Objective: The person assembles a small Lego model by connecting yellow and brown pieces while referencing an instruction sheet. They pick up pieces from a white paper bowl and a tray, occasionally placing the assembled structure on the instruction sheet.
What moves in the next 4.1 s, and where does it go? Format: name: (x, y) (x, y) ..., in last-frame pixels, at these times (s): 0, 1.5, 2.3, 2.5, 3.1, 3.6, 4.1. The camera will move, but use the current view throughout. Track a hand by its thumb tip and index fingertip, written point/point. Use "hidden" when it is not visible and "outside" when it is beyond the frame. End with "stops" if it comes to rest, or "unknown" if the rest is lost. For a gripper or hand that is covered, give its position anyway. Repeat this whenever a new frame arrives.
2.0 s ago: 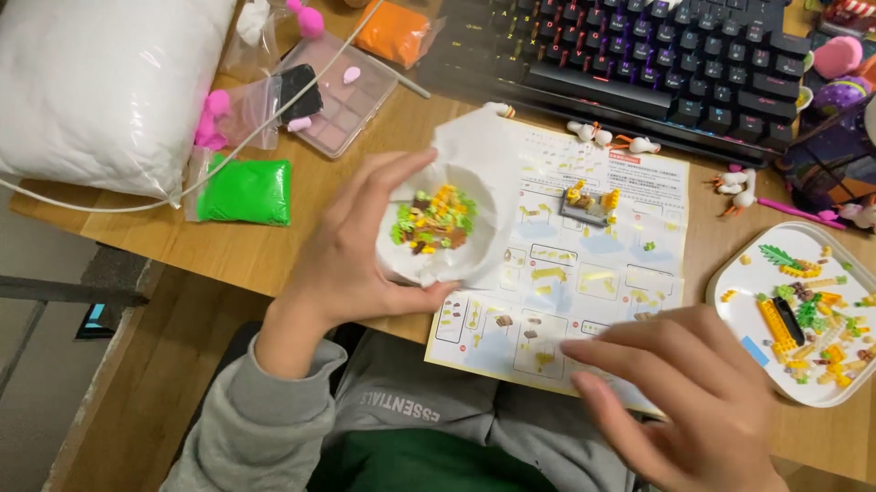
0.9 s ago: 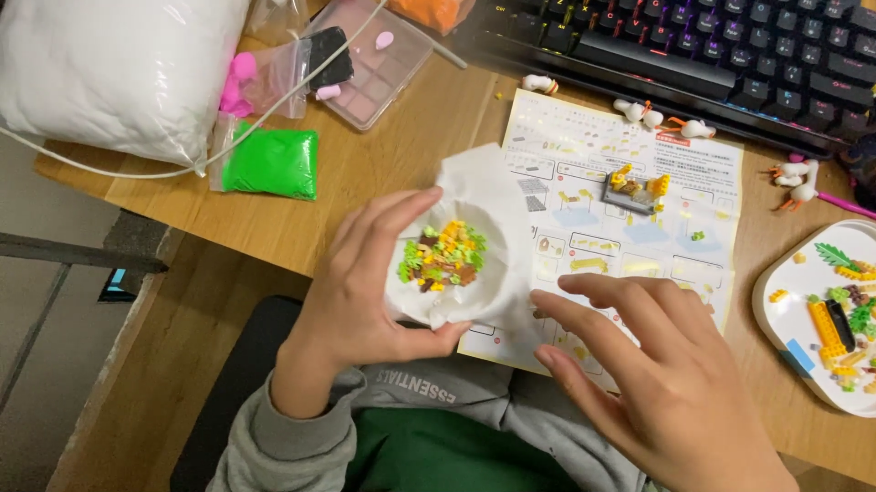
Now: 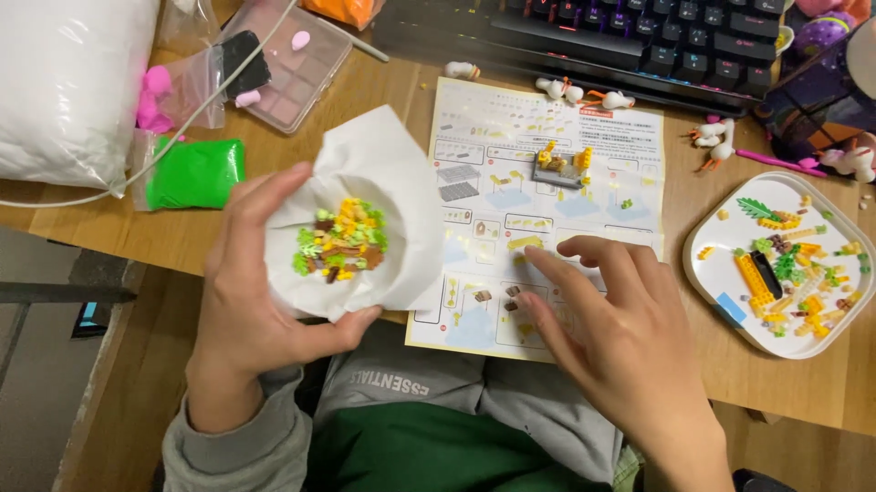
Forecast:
white paper-lined bowl of bricks: (335, 246) (449, 249) (444, 251) (443, 250) (444, 253) (443, 256) (438, 259)
left hand: (373, 303)/(302, 176) (467, 310)/(444, 177) (467, 309)/(441, 179) stops
right hand: (528, 297)/(536, 250) (492, 248)/(458, 235) (477, 234)/(473, 235) (475, 227)/(474, 229) (475, 218)/(493, 238) (486, 232)/(492, 232) (483, 229)/(497, 240)

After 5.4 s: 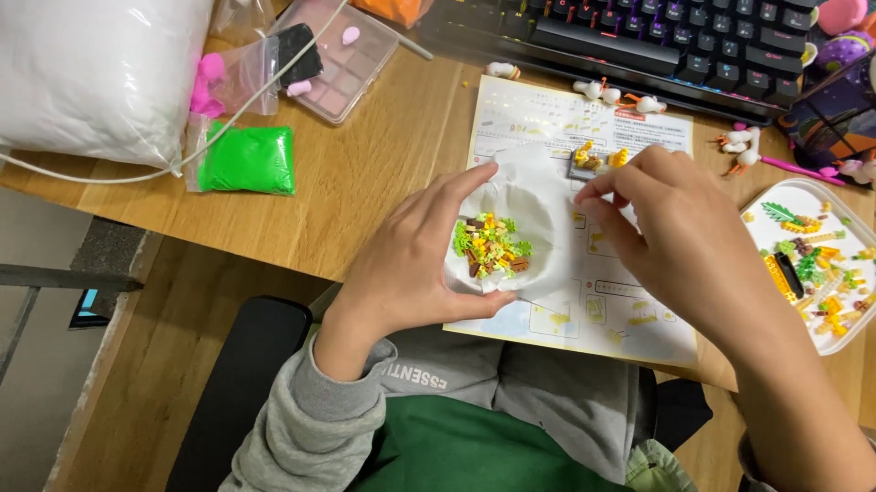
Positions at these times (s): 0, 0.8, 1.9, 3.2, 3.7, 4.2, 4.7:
white paper-lined bowl of bricks: (498, 242) (488, 242) (500, 193) (490, 165) (480, 159) (471, 144) (400, 137)
left hand: (509, 300)/(491, 170) (506, 298)/(489, 170) (514, 254)/(510, 118) (510, 220)/(495, 75) (516, 210)/(478, 67) (498, 201)/(443, 63) (437, 177)/(363, 60)
right hand: (589, 209)/(583, 201) (517, 228)/(504, 223) (549, 223)/(513, 215) (509, 139)/(506, 146) (503, 139)/(498, 145) (627, 142)/(629, 153) (581, 194)/(587, 189)

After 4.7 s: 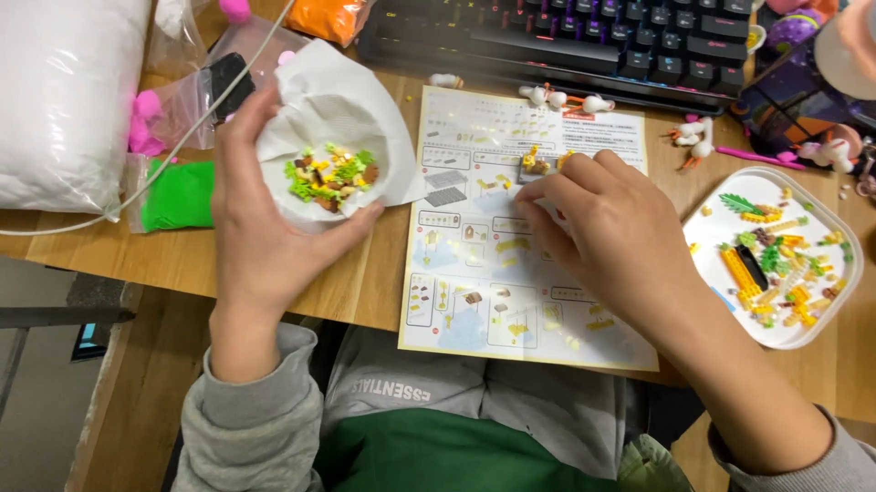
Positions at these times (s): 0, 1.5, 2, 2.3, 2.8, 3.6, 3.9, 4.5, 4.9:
white paper-lined bowl of bricks: (326, 167) (399, 186) (411, 207) (421, 218) (393, 199) (386, 191) (366, 174) (355, 179) (365, 182)
left hand: (373, 202)/(272, 94) (433, 232)/(354, 116) (434, 257)/(375, 139) (438, 273)/(392, 159) (427, 240)/(365, 138) (416, 227)/(356, 131) (407, 203)/(327, 123) (401, 202)/(314, 121) (410, 210)/(330, 128)
right hand: (525, 205)/(531, 199) (558, 168)/(549, 166) (553, 173)/(540, 172) (546, 183)/(535, 178) outside/(875, 190) (791, 245)/(778, 239) (755, 226)/(766, 219) (633, 242)/(637, 232) (573, 237)/(562, 228)

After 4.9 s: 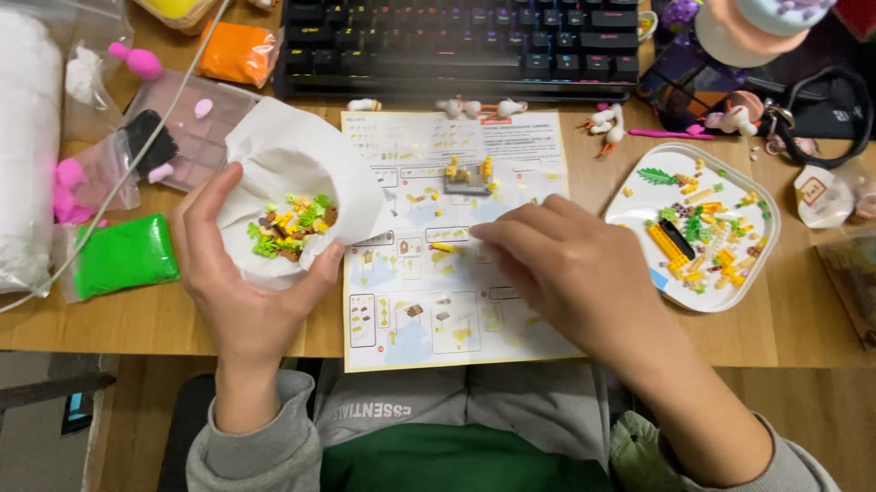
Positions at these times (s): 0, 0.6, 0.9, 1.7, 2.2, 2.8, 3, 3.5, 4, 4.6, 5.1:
white paper-lined bowl of bricks: (281, 219) (295, 221) (294, 215) (296, 215) (294, 209) (297, 197) (304, 202) (306, 217) (298, 216) (307, 214) (251, 229)
small yellow Lego brick: hidden hidden hidden hidden hidden hidden hidden (714, 261) (505, 234) (436, 222) (436, 222)
left hand: (333, 238)/(235, 172) (339, 241)/(249, 176) (337, 241)/(252, 175) (335, 240)/(259, 171) (330, 237)/(261, 173) (333, 231)/(260, 163) (343, 233)/(266, 167) (351, 247)/(268, 174) (345, 241)/(263, 173) (351, 237)/(267, 171) (296, 242)/(201, 191)
right hand: (498, 238)/(486, 231) (750, 259)/(742, 253) (724, 286)/(710, 285) (746, 226)/(734, 213) (853, 249)/(815, 230) (757, 285)/(765, 284) (740, 291)/(766, 301) (725, 272)/(741, 277) (507, 239)/(527, 243) (629, 209)/(628, 207) (669, 259)/(681, 257)

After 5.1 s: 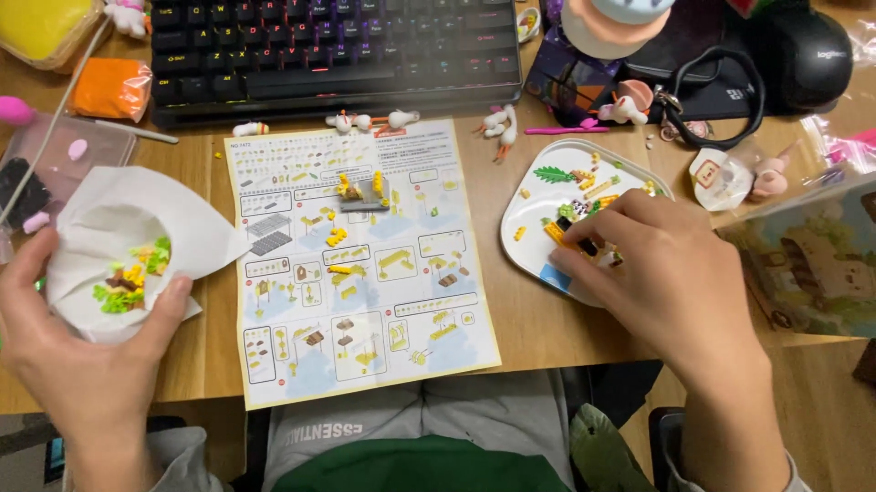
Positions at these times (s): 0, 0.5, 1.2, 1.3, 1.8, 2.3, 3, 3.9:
long wide yellow Lego plate: (558, 235) (615, 177) (366, 177) (346, 171) (381, 212) (385, 249) (384, 240) (387, 241)
thin yellow Lego strip: (339, 269) (339, 269) (339, 269) (339, 269) (339, 269) hidden hidden (308, 200)
left hand: (180, 277)/(50, 238) (173, 288)/(48, 243) (125, 292)/outside (162, 276)/(77, 224) (319, 294)/(312, 232) (334, 257)/(324, 227) (323, 245)/(303, 225) (305, 207)/(302, 202)
right hand: (565, 254)/(579, 251) (633, 191)/(631, 196) (351, 203)/(348, 168) (329, 198)/(324, 166) (371, 227)/(357, 209) (382, 263)/(367, 258) (392, 249)/(371, 243) (399, 243)/(386, 235)

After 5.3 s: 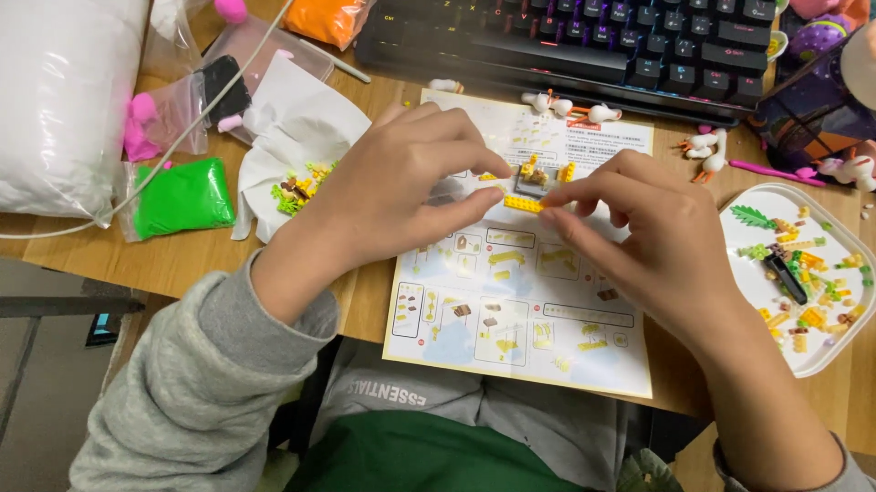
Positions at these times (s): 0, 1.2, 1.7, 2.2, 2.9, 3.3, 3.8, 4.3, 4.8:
small Lego model on gray base: (543, 178) (543, 178) (543, 178) (543, 178) (543, 178) (579, 159) (605, 150) (575, 168) (545, 168)
long wide yellow Lego plate: (523, 204) (490, 245) (492, 245) (515, 258) (525, 270) stops
small yellow Lego brick: (487, 175) (487, 175) (487, 175) (487, 175) (487, 175) (503, 172) (512, 180) stops
left hand: (499, 194)/(506, 178) (488, 255)/(494, 236) (490, 255)/(497, 236) (509, 274)/(509, 251) (500, 203)/(489, 180) (487, 181)/(488, 174) (491, 185)/(508, 183) (429, 177)/(443, 144) (340, 212)/(235, 112)
right hand: (549, 215)/(548, 204) (730, 129)/(697, 138) (652, 164)/(645, 179) (531, 276)/(539, 247) (544, 253)/(546, 223) (579, 182)/(600, 155) (606, 170)/(622, 141) (577, 189)/(597, 155) (541, 213)/(537, 177)

